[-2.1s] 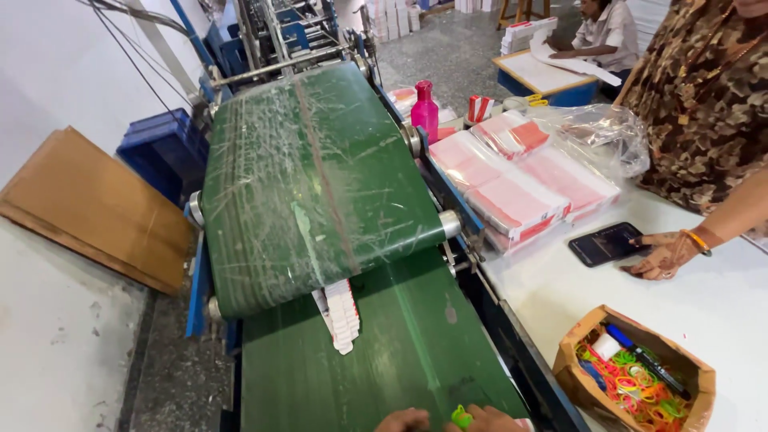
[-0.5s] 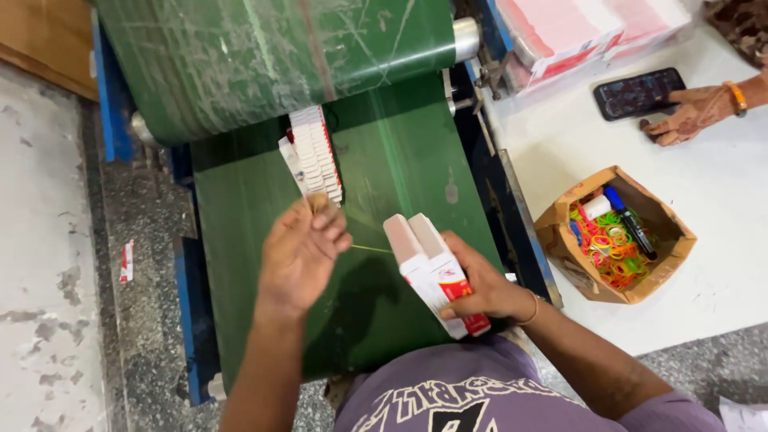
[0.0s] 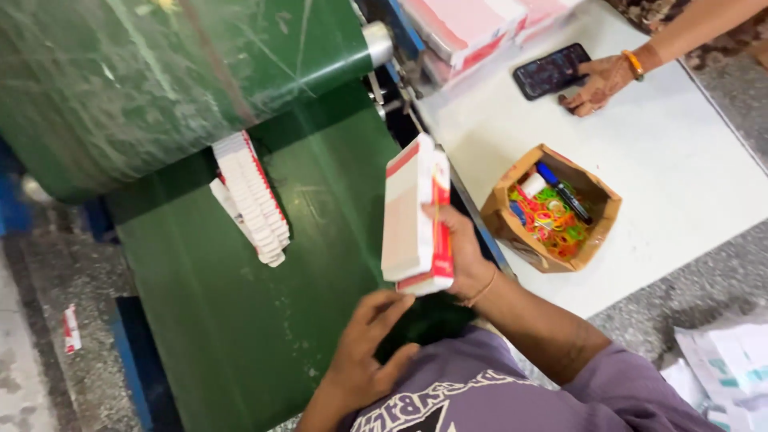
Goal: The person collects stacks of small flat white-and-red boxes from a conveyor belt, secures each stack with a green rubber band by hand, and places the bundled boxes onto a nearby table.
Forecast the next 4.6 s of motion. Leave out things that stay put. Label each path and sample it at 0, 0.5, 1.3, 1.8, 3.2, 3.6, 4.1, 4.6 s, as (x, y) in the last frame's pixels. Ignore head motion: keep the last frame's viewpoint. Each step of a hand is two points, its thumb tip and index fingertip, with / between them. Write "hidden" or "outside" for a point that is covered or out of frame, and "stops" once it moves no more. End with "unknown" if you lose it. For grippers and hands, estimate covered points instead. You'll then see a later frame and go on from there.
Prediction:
stack of flat white-and-red boxes: (416, 216) (638, 171) (624, 203) stops
stack of flat white-and-red boxes: (251, 202) (251, 202) (235, 242) (255, 198) (238, 193) (237, 199) (218, 215) (208, 215)
left hand: (415, 348)/(414, 303) (354, 326)/(355, 312) (261, 256)/(242, 242) (269, 193)/(272, 185) (258, 195)/(258, 184) (262, 201)/(255, 190) (264, 212)/(253, 198) (236, 210)/(244, 189)
right hand: (431, 206)/(406, 204) (631, 155)/(631, 147) (318, 220)/(305, 217) (278, 199)/(285, 170) (268, 202)/(275, 172) (271, 211)/(277, 179) (271, 221)/(278, 185) (267, 217)/(280, 179)

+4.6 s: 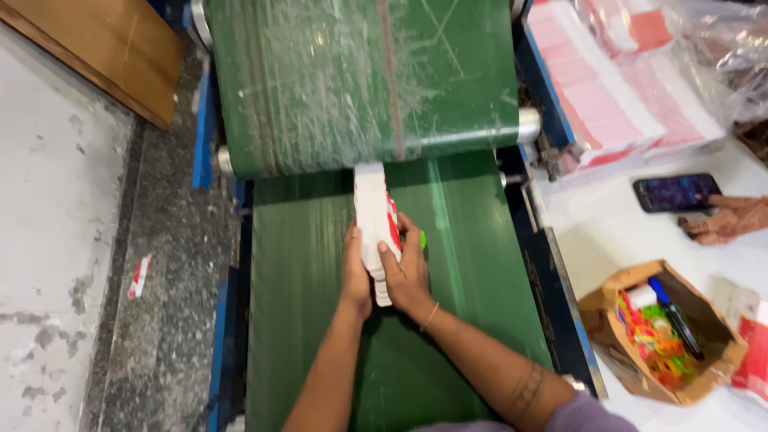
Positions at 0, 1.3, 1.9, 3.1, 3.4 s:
stack of flat white-and-red boxes: (377, 230) (378, 241) (379, 239) (415, 305) (456, 199)
left hand: (360, 231)/(367, 215) (377, 236)/(355, 218) (382, 242)/(355, 225) (418, 382)/(408, 321) (451, 284)/(449, 206)
right hand: (385, 246)/(404, 218) (385, 254)/(390, 225) (391, 252)/(392, 226) (432, 348)/(432, 297) (468, 259)/(488, 195)

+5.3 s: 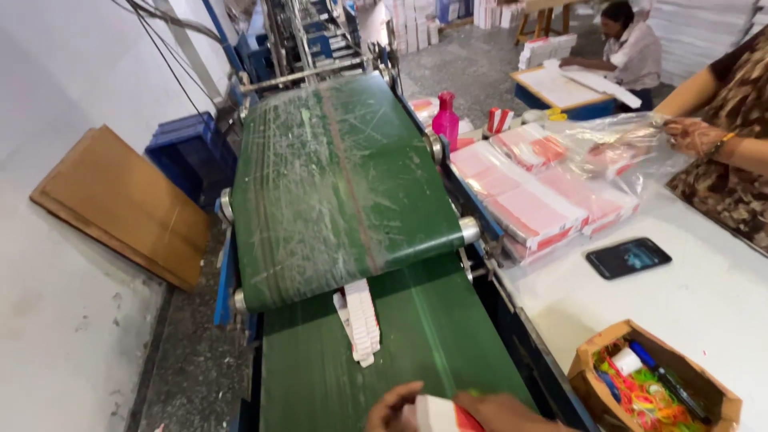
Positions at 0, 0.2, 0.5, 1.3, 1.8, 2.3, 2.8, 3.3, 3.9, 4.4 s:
stack of flat white-and-red boxes: (442, 415) (441, 414) (439, 411) (433, 401) (486, 344) outside outside hidden hidden hidden
stack of flat white-and-red boxes: (359, 322) (359, 322) (359, 322) (359, 322) (359, 322) (359, 322) (359, 322) (354, 349) (356, 316) (355, 327)

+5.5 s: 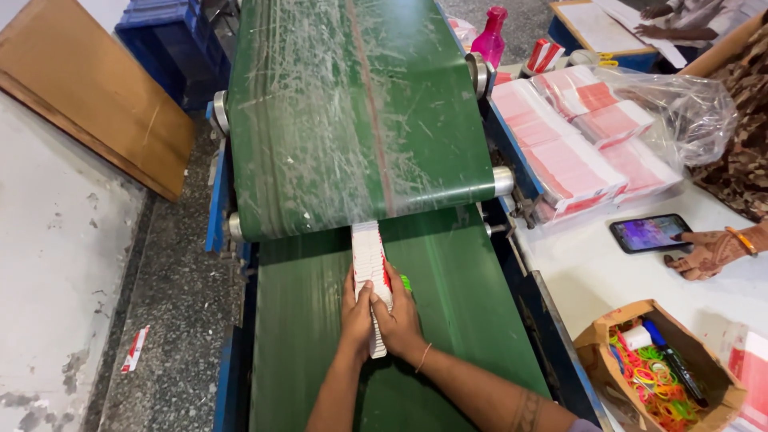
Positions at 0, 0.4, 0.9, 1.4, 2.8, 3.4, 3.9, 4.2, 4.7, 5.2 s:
stack of flat white-and-red boxes: (371, 286) (374, 291) (377, 297) (376, 306) (373, 331) (429, 260) (423, 255) (424, 238) (457, 357) (489, 371)
left hand: (367, 283)/(359, 264) (371, 288)/(359, 268) (377, 304)/(362, 281) (377, 314)/(362, 291) (381, 368)/(359, 323) (430, 329)/(413, 250) (428, 322)/(417, 248) (438, 322)/(407, 246) (434, 388)/(425, 315) (429, 362)/(433, 356)
right hand: (375, 297)/(386, 261) (419, 271)/(417, 256) (424, 270)/(419, 265) (420, 283)/(410, 278) (382, 334)/(375, 283) (437, 322)/(451, 244) (420, 310)/(438, 234) (413, 268)/(455, 217) (467, 393)/(446, 320) (493, 382)/(458, 356)

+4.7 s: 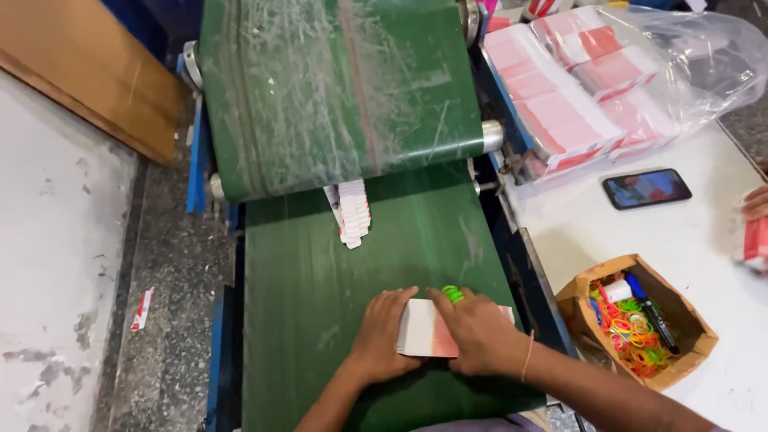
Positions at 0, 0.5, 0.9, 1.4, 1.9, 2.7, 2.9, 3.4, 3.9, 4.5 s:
stack of flat white-and-red boxes: (438, 329) (472, 342) (483, 333) (480, 332) (474, 347) (444, 363) (434, 357) (472, 296) (697, 264) (702, 279)
green rubber band: hidden hidden hidden (443, 336) (441, 346) (385, 311) (372, 303) (477, 299) hidden hidden
left hand: (420, 357)/(408, 289) (415, 333)/(419, 327) (421, 329)/(429, 326) (434, 343)/(439, 339) (434, 350)/(435, 346) (357, 333)/(349, 342) (360, 337)/(367, 306) (468, 418)/(467, 364) (450, 384)/(450, 357) (405, 363)/(403, 340)
right hand: (452, 361)/(430, 292) (475, 352)/(443, 326) (500, 340)/(445, 325) (521, 343)/(451, 332) (524, 356)/(448, 337) (472, 403)/(428, 315) (450, 401)/(424, 320) (477, 295)/(451, 292) (689, 266)/(685, 261) unknown

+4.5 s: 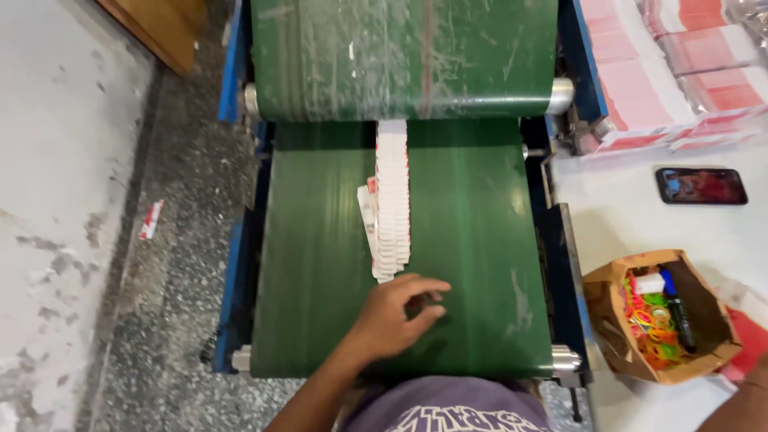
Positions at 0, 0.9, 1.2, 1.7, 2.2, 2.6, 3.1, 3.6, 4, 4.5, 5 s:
stack of flat white-and-red boxes: (388, 202) (412, 161) (417, 162) (412, 165) (410, 170) (408, 171) (408, 175) (408, 178) (407, 191) (405, 200) (407, 192)
left hand: (436, 308)/(441, 286) (410, 160)/(413, 157) (410, 167)/(404, 153) (402, 168)/(397, 150) (399, 174)/(391, 156) (398, 179)/(393, 160) (398, 186)/(394, 168) (396, 192)/(388, 174) (398, 210)/(386, 188) (398, 188)/(400, 174) (412, 187)/(387, 157)

